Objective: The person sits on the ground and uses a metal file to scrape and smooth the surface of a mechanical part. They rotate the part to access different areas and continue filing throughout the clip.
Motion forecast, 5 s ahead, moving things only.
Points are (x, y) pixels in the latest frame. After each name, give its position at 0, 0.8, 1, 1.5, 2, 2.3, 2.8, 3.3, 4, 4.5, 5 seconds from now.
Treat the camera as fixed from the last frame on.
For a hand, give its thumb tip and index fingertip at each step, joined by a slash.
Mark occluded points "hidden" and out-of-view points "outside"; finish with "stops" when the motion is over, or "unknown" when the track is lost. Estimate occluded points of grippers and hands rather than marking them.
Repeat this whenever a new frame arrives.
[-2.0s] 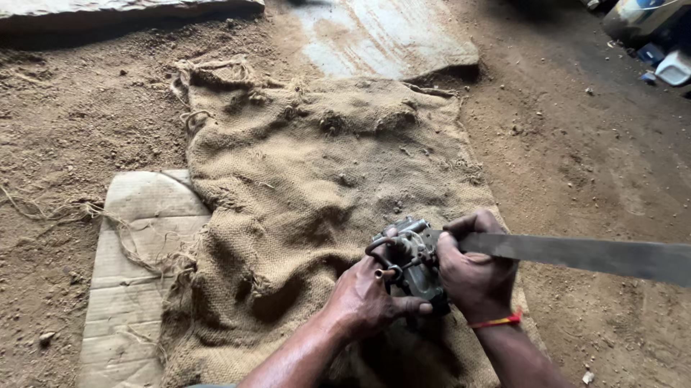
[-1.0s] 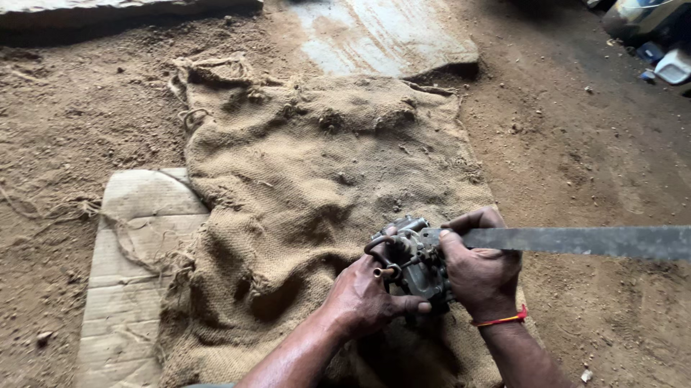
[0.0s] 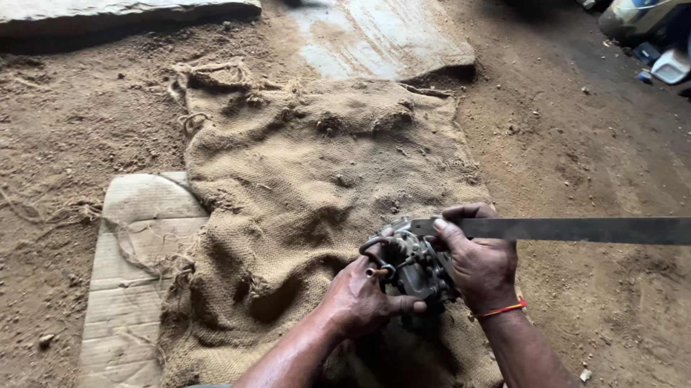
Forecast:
long flat metal blade: (561, 228) (561, 233) (563, 236) (561, 241) (559, 247) (562, 227) (558, 235) (557, 241) (558, 216) (562, 239) (558, 227)
left hand: (424, 311)/(402, 251) (420, 308)/(401, 247) (422, 308)/(400, 246) (423, 307)/(399, 239) (422, 309)/(401, 248) (418, 307)/(399, 246) (418, 308)/(399, 247) (417, 309)/(397, 251) (417, 306)/(396, 242) (418, 310)/(397, 245) (415, 310)/(393, 229)
right hand: (440, 224)/(444, 218) (445, 226)/(449, 218) (442, 228)/(445, 220) (436, 230)/(439, 223) (441, 229)/(440, 222) (446, 226)/(446, 221) (441, 231)/(440, 225) (439, 230)/(438, 225) (450, 223)/(450, 214) (434, 232)/(431, 227) (432, 237)/(427, 232)

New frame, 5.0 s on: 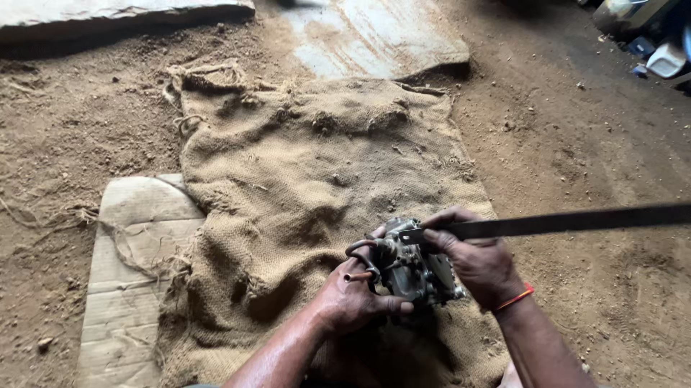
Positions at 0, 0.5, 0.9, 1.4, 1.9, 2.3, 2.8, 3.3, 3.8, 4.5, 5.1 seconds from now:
long flat metal blade: (551, 223) (539, 212) (547, 220) (560, 247) (556, 198) (558, 187) (546, 179) (531, 166) (521, 168) (504, 187) (518, 175)
left hand: (411, 309)/(388, 228) (410, 307)/(386, 227) (413, 308)/(393, 247) (413, 305)/(385, 230) (413, 305)/(391, 246) (413, 302)/(385, 232) (415, 303)/(390, 230) (415, 303)/(395, 227) (414, 302)/(397, 243) (416, 304)/(390, 231) (415, 303)/(395, 238)
right hand: (427, 236)/(421, 231) (453, 215)/(448, 213) (429, 224)/(424, 222) (428, 226)/(423, 225) (457, 219)/(451, 208) (435, 213)/(434, 209) (443, 207)/(451, 197) (433, 216)/(445, 194) (435, 212)/(440, 197) (455, 202)/(451, 201) (434, 208)/(444, 205)

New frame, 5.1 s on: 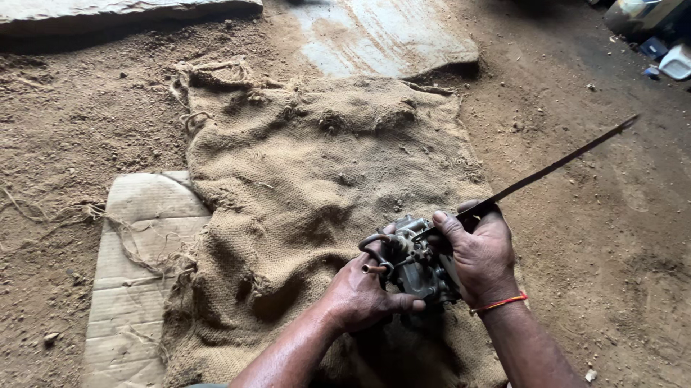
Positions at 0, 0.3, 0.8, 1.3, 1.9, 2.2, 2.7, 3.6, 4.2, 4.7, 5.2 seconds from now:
long flat metal blade: (529, 180) (541, 178) (562, 175) (443, 200) stops
small black-handled brush: hidden hidden (473, 276) (473, 276) (492, 239) (475, 223) (449, 227) (449, 233) (455, 231) (452, 229) (442, 234)
right hand: (442, 212)/(453, 210) (442, 213)/(458, 211) (484, 198)/(498, 191) (465, 230)/(471, 230) (490, 235)/(504, 228) (478, 211)/(480, 208) (437, 225)/(440, 221) (432, 230)/(436, 228) (436, 226)/(440, 225) (436, 221)/(442, 217) (424, 228)/(426, 229)

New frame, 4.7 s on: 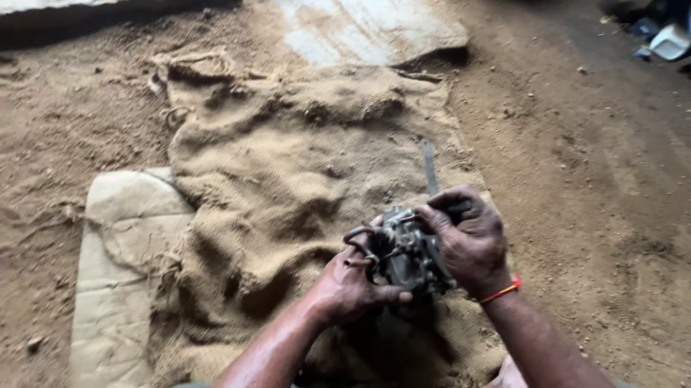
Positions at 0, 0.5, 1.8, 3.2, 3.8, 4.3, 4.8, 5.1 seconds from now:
small black-handled brush: (434, 213) (426, 219) (450, 215) (431, 214) (437, 210) (483, 183) (502, 177) (470, 200)
left hand: (409, 299)/(390, 228) (407, 300)/(388, 239) (409, 296)/(393, 226) (410, 292)/(392, 233) (409, 297)/(396, 252) (404, 296)/(375, 229) (411, 285)/(375, 224) (408, 295)/(394, 240)
right hand: (425, 208)/(431, 204) (413, 216)/(415, 217) (433, 207)/(436, 203) (420, 211)/(423, 208) (415, 212)/(419, 213) (468, 203)/(468, 206) (496, 203)/(485, 212) (457, 233)/(449, 225)

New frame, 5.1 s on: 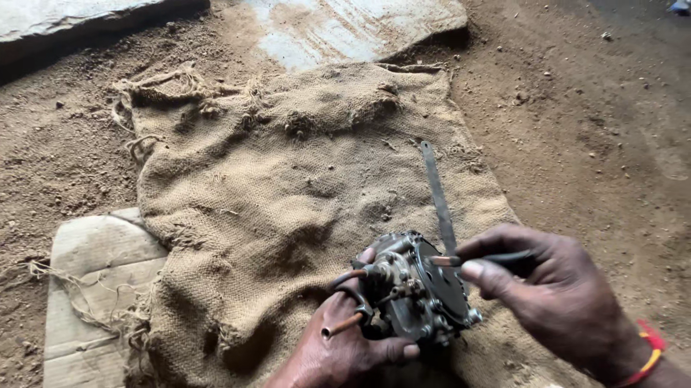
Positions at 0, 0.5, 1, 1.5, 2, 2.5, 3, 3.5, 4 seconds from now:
metal carburetor-like part with tubes: (413, 293) (405, 298) (403, 290) (394, 288) (402, 290) (399, 293) (408, 286) (407, 284) (395, 285)
small black-handled brush: (478, 260) (437, 287) (445, 292) (442, 284) (446, 278) (429, 256) (445, 257) (451, 255) (432, 253)
left hand: (415, 356)/(397, 278) (418, 356)/(390, 270) (411, 347)/(384, 274) (410, 346)/(391, 277) (410, 347)/(388, 273) (411, 350)/(392, 272) (409, 344)/(389, 270) (409, 339)/(381, 249) (404, 342)/(393, 268)
right hand: (471, 273)/(461, 262) (432, 292)/(426, 270) (442, 298)/(436, 275) (451, 299)/(444, 280) (442, 283)/(428, 264) (433, 270)/(419, 254) (436, 260)/(424, 246) (435, 263)/(424, 253) (431, 260)/(426, 246)

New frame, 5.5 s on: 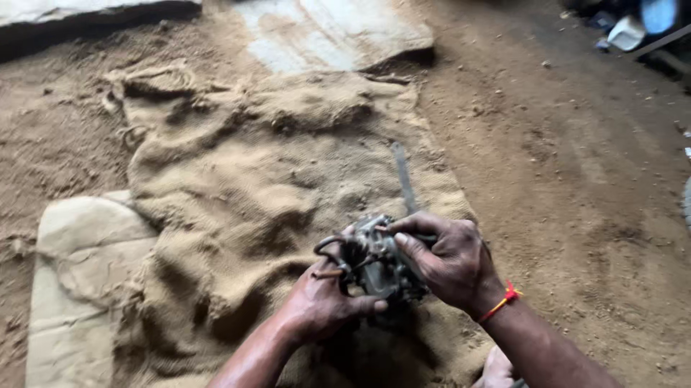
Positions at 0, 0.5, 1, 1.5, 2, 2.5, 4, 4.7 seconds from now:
metal carburetor-like part with tubes: (378, 261) (387, 265) (384, 261) (387, 262) (383, 262) (386, 272) (388, 252) (383, 251)
small black-handled brush: (407, 235) (419, 238) (467, 207) (418, 236) (421, 231) (441, 226) (442, 246) (434, 258)
left hand: (386, 308)/(374, 241) (387, 315)/(378, 250) (388, 309)/(368, 236) (387, 310)/(358, 233) (387, 309)/(366, 239) (362, 326)/(368, 249) (382, 289)/(356, 251) (377, 296)/(350, 249)
right hand: (405, 238)/(399, 228) (407, 241)/(398, 235) (467, 206)/(457, 203) (411, 242)/(402, 233) (422, 239)/(410, 229) (438, 232)/(428, 222) (438, 255)/(425, 236) (436, 266)/(419, 249)

